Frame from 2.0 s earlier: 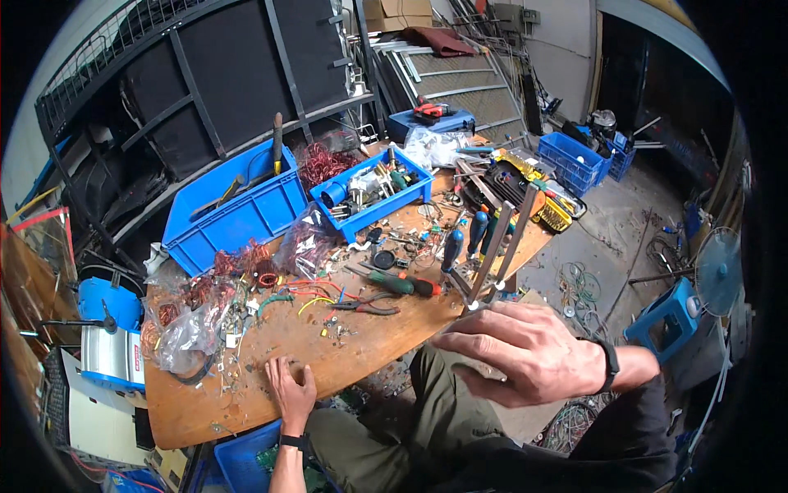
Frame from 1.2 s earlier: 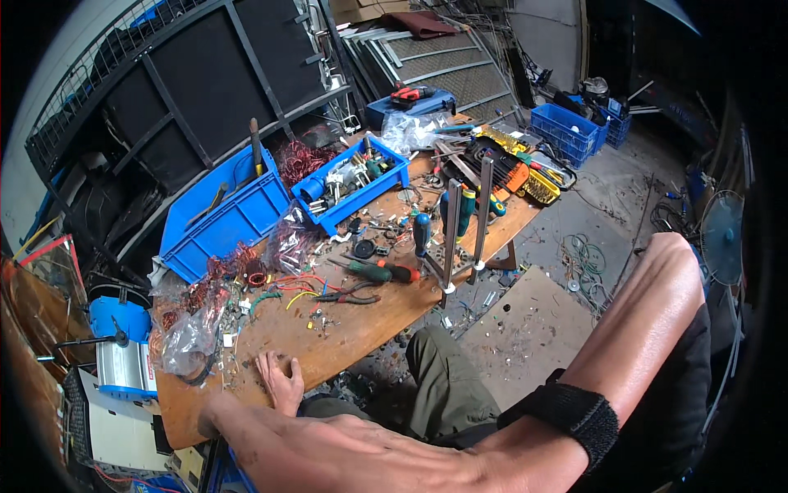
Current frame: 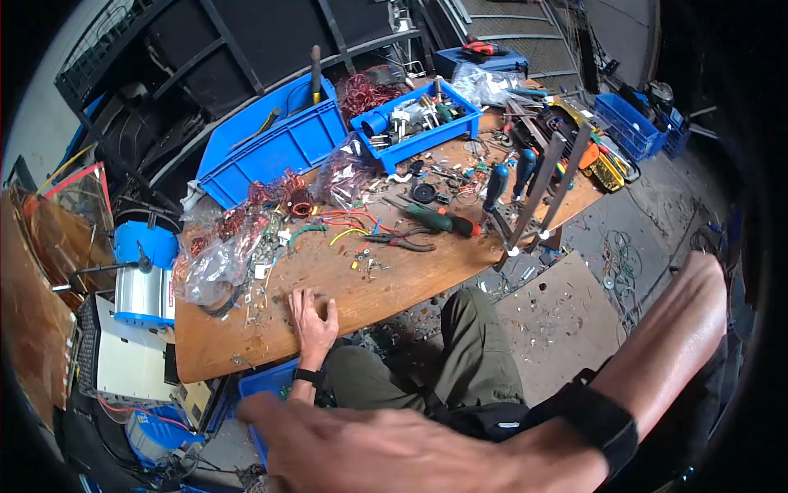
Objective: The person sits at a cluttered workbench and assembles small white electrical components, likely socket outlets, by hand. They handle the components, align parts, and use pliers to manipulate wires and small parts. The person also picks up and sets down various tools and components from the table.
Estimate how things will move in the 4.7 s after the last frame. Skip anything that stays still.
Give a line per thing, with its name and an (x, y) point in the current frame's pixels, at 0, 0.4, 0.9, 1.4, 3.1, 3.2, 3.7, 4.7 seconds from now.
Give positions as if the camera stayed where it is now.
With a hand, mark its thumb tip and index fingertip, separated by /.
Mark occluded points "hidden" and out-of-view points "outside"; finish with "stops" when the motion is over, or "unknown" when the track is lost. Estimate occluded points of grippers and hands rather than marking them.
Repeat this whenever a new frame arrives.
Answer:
black round plastic cap: (424, 194) (424, 194) (424, 194) (424, 194) (424, 194) (410, 189) (434, 218) (483, 290)
black and white plastic switch part: (415, 169) (415, 169) (418, 169) (370, 166) (558, 344) (553, 344) (537, 336) (524, 294)
left hand: (334, 299)/(321, 290) (336, 299)/(325, 288) (341, 302)/(333, 297) (337, 300)/(329, 294) (434, 205)/(418, 187) (426, 195)/(408, 185) (434, 223)/(432, 192) (468, 299)/(481, 282)
right hand: (296, 468)/(282, 413) (411, 216)/(414, 208) (429, 172)/(425, 161) (384, 174)/(389, 175) (559, 340)/(552, 341) (556, 342)/(549, 343) (536, 338)/(534, 332) (510, 280)/(501, 290)

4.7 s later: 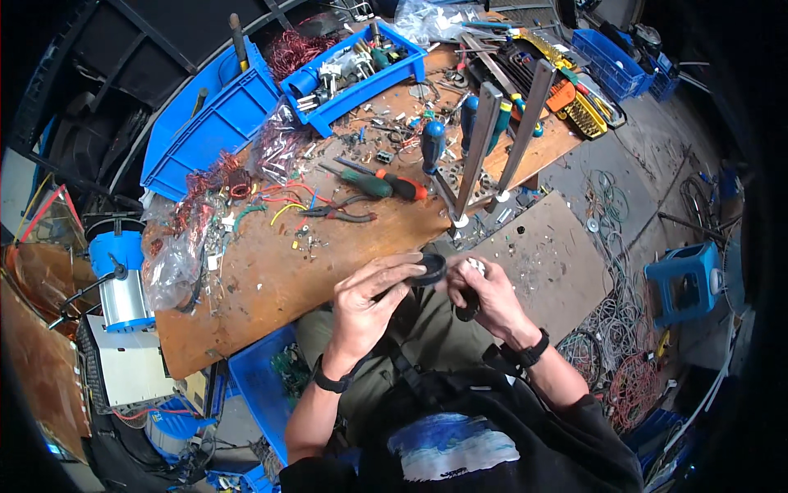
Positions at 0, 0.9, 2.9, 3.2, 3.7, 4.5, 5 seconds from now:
black round plastic cap: (427, 270) (465, 236) (537, 307) hidden hidden hidden hidden
black and white plastic switch part: (473, 279) (505, 254) hidden hidden (466, 316) (638, 303) (563, 406)
left hand: (405, 286)/(418, 268) (405, 307)/(406, 291) (382, 342)/(388, 335) (404, 338)/(408, 331) (443, 331)/(447, 323) (456, 307)/(456, 291) (426, 308)/(427, 296)
right hand: (457, 260)/(448, 268) (481, 244)/(481, 237) (544, 291)/(537, 293) (646, 131)/(646, 130) (523, 268)/(518, 266) (649, 307)/(645, 304) (570, 405)/(565, 411)

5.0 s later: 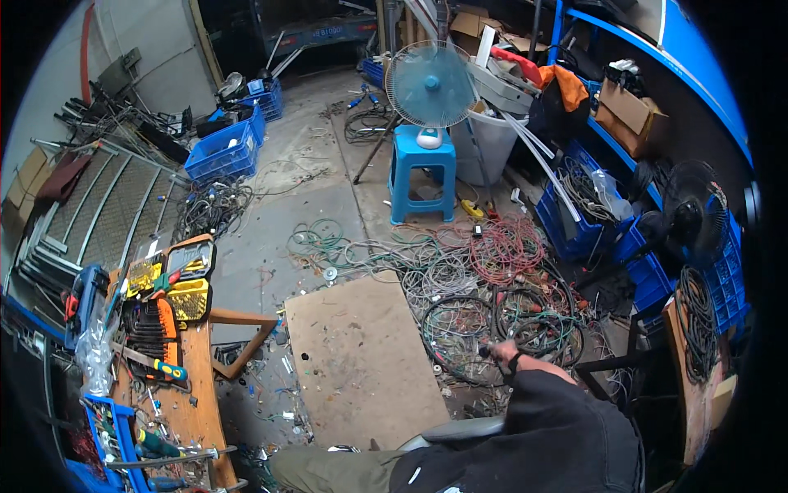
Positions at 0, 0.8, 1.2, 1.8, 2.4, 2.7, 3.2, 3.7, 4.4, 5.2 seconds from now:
right hand: (488, 344)/(493, 348) (475, 211)/(482, 207) (438, 368)/(440, 364) (366, 396)/(362, 391) outside outside outside outside outside unknown

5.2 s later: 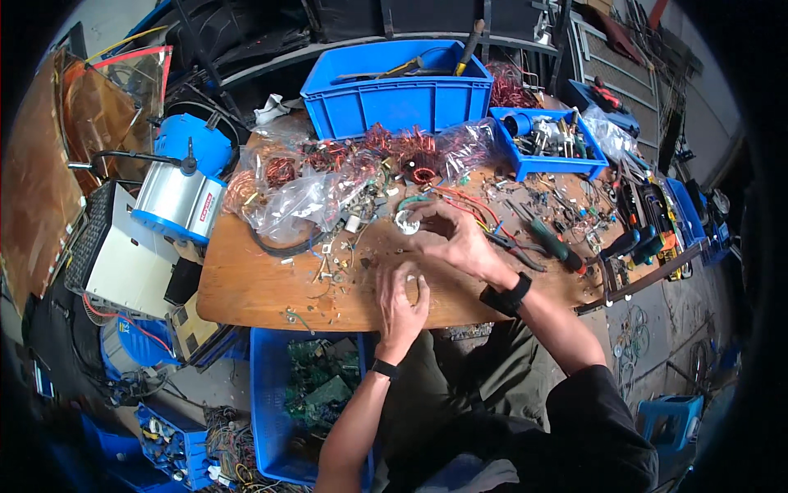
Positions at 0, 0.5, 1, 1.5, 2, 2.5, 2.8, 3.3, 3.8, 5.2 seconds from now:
round white socket with metal contacts: (406, 222) (414, 273) (408, 281) (412, 282) (406, 284) (400, 281) (394, 282) (397, 285) (390, 287) (387, 283)
small white cylindrical sleeve: (353, 223) (353, 223) (353, 223) (353, 223) (353, 223) (362, 230) (394, 245) (418, 290) (411, 292) (393, 292)
curved green wire bundle: (414, 200) (414, 200) (417, 198) (394, 190) (401, 185) stops
left hand: (421, 279)/(412, 264) (427, 285)/(406, 260) (415, 292)/(405, 272) (423, 281)/(413, 273) (412, 281)/(407, 273) (408, 279)/(400, 268) (401, 278)/(397, 269) (409, 282)/(401, 273) (406, 278)/(393, 275) (402, 274)/(395, 272)
right hand: (418, 242)/(415, 226) (424, 282)/(425, 265) (440, 206)/(447, 198) (395, 198)/(393, 184) (384, 231)/(375, 212) (371, 237)/(361, 221) (403, 256)/(396, 243) (424, 300)/(428, 285) (465, 298)/(466, 289) (493, 246)/(495, 238)

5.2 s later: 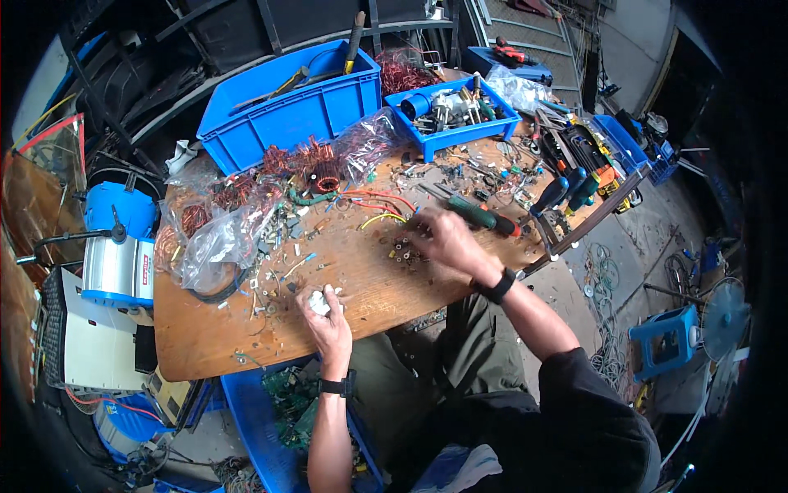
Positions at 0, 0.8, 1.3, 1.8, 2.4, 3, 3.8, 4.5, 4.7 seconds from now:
small metal pin part: hidden hidden (410, 176) (424, 169) (419, 187) (405, 220) (414, 238) (452, 175) (474, 100)
right hand: (412, 235)/(413, 226) (411, 182)/(421, 177) (411, 186)/(411, 182) (425, 173)/(425, 172) (417, 186)/(420, 187) (415, 215)/(408, 207) (422, 226)/(417, 233) (454, 168)/(451, 172) (474, 104)/(479, 100)

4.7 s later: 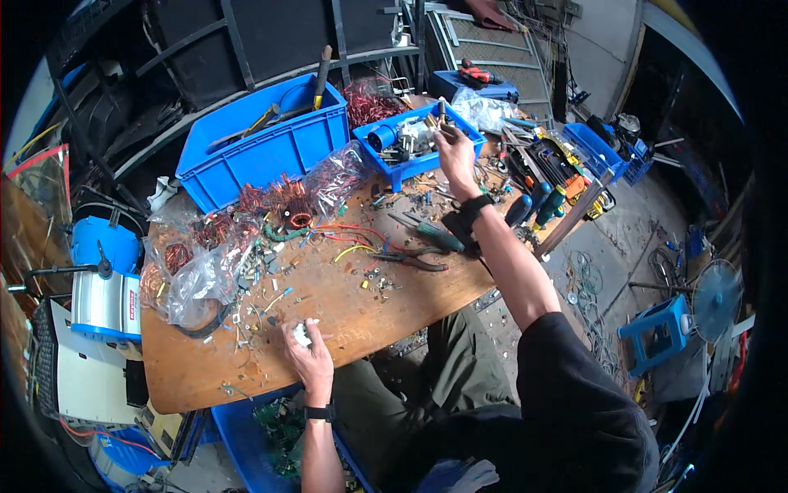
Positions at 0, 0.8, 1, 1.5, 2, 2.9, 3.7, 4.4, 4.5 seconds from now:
round white socket with metal contacts: (300, 333) (433, 364) (462, 359) hidden hidden (529, 331) (557, 367) (510, 355) (511, 357)
small white cylindrical sleeve: (305, 341) (437, 354) (471, 355) hidden hidden (519, 322) (549, 361) (501, 349) (502, 352)
small dark connector block: hidden (449, 219) (449, 219) (449, 219) (451, 221) (510, 303) (542, 359) (492, 347) (492, 348)
left hand: (307, 320)/(302, 321) (446, 363)/(440, 341) (474, 366)/(473, 337) (444, 228)/(436, 212) (443, 227)/(443, 212) (504, 312)/(497, 303) (416, 207)/(407, 196) (503, 347)/(501, 330) (503, 345)/(501, 329)
right hand: (436, 132)/(442, 127) (422, 330)/(404, 352) (457, 334)/(446, 350) (542, 357)/(540, 363) (549, 378)/(546, 382) (523, 300)/(496, 309) (552, 351)/(539, 351) (500, 339)/(486, 338) (500, 341)/(487, 339)

